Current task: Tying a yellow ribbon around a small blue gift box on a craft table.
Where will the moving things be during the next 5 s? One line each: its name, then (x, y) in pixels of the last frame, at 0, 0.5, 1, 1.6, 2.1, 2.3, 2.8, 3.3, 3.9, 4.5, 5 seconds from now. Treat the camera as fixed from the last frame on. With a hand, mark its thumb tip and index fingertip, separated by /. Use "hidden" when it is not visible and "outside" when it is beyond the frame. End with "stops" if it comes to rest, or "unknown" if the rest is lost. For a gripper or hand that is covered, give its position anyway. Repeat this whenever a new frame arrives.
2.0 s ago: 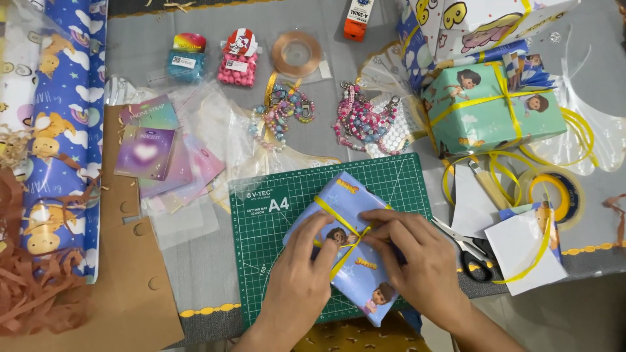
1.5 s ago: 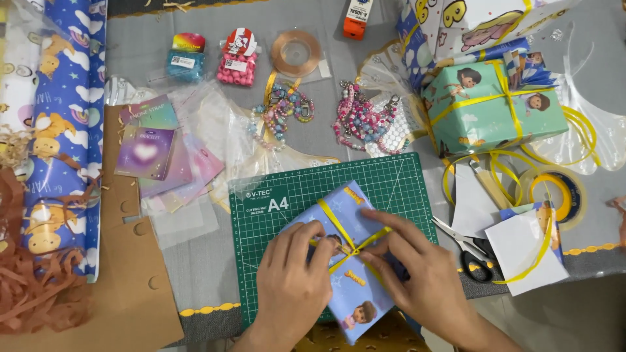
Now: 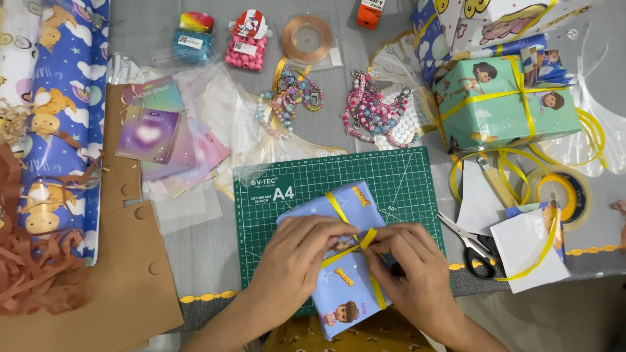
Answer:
yellow ribbon: (360, 245) (361, 246) (363, 244) (363, 245) (367, 241) (367, 241) (358, 252) (348, 267) stops
left hand: (325, 242)/(354, 232) (359, 242)/(355, 246) (333, 232)/(339, 240) (342, 232)/(359, 241) (351, 228)/(354, 245) (351, 230)/(355, 242) (364, 226)/(362, 232) (337, 242)/(342, 258) (351, 255)/(341, 256) (364, 288)/(363, 286) (343, 278)/(343, 277)
right hand: (366, 248)/(378, 255) (367, 248)/(377, 254) (374, 245)/(383, 245) (372, 244)/(379, 242) (382, 213)/(361, 190) (370, 215)/(349, 193) (374, 216)/(364, 197) (353, 287)/(366, 255) (375, 280)/(356, 269) (385, 279)/(357, 265) (382, 276)/(357, 266)

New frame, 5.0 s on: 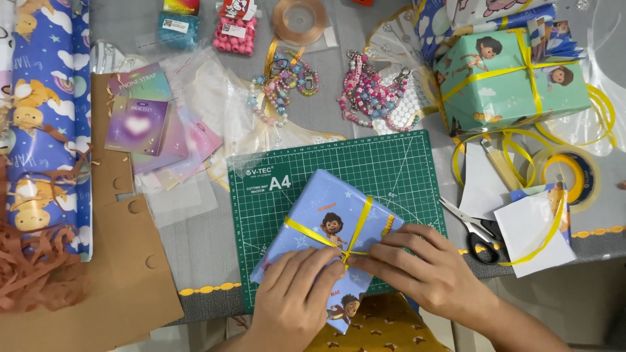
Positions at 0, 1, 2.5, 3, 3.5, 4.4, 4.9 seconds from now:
yellow ribbon: (347, 254) (351, 259) (359, 263) stops
left hand: (341, 269)/(341, 267) (305, 262)/(322, 266) (333, 276)/(347, 286) (342, 267)/(355, 275) (340, 263)/(354, 260) (365, 284)/(366, 270) (361, 270)/(361, 266)
right hand: (382, 266)/(356, 256) (382, 275)/(366, 258) (391, 260)/(375, 255) (383, 272)/(373, 268) (382, 272)/(375, 267) (386, 268)/(377, 264) (404, 267)/(410, 253)

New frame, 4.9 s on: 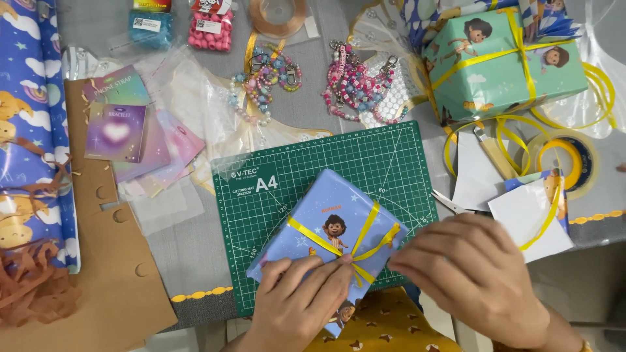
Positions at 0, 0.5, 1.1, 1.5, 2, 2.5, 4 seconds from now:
right hand: (392, 266)/(397, 253) (400, 260)/(383, 254) (368, 264)/(363, 262) (368, 244)/(364, 236) (388, 261)/(367, 247) (355, 251)/(344, 240) (359, 262)/(362, 253)

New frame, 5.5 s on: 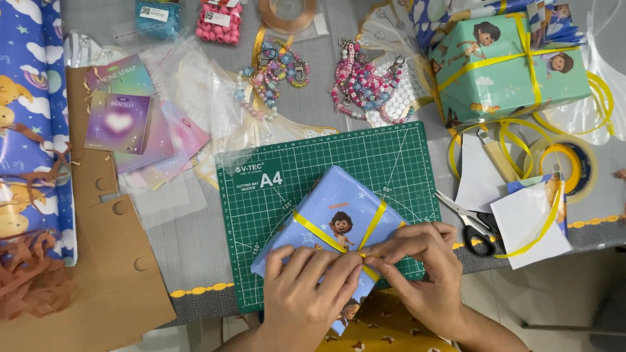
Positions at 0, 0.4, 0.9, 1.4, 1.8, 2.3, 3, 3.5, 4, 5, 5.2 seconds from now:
right hand: (370, 259)/(389, 260) (375, 254)/(396, 268) (378, 297)/(389, 294) (371, 255)/(366, 239) (392, 261)/(379, 245) (370, 251)/(370, 248) (374, 260)/(364, 254) (365, 263)/(364, 253) (365, 259)/(367, 251) (389, 263)/(365, 258) (374, 256)/(365, 262)

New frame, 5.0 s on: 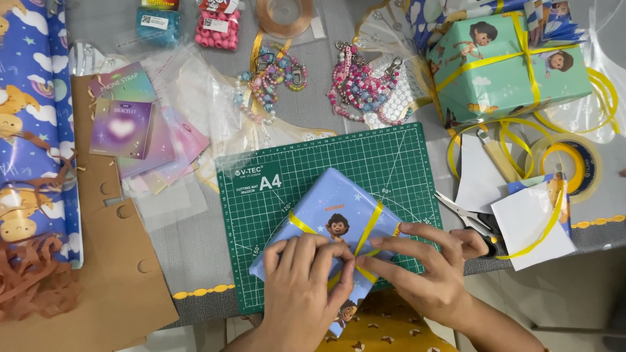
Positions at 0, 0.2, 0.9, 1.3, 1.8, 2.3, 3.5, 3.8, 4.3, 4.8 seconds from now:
right hand: (387, 266)/(363, 261) (372, 258)/(363, 264) (362, 259)/(367, 256) (365, 252)/(367, 261) (360, 258)/(382, 279) (362, 261)/(372, 267) (357, 259)/(369, 271) (358, 261)/(372, 272) (361, 256)/(371, 272) (359, 255)/(366, 268)

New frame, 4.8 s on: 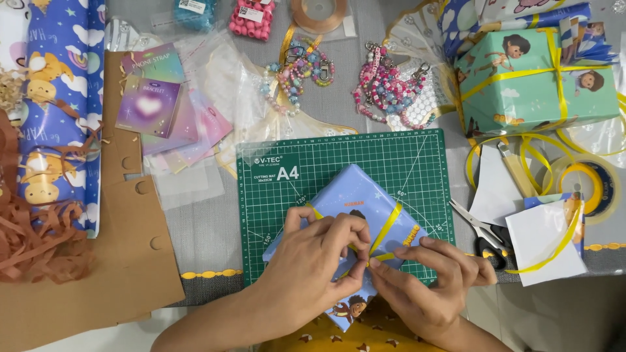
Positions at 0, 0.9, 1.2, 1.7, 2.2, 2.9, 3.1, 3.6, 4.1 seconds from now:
left hand: (364, 260)/(365, 243) (365, 249)/(365, 237) (364, 243)/(364, 241) (358, 264)/(365, 269) (353, 269)/(364, 273) (375, 275)/(367, 261) (371, 269)/(393, 274) (366, 260)/(375, 253) (353, 254)/(373, 257)
right hand: (374, 253)/(380, 267) (373, 263)/(380, 282) (367, 267)/(389, 295) (410, 260)/(410, 258) (386, 252)/(383, 249) (383, 253)/(386, 247) (385, 250)/(384, 248) (378, 249)/(381, 245) (385, 247)/(382, 243)

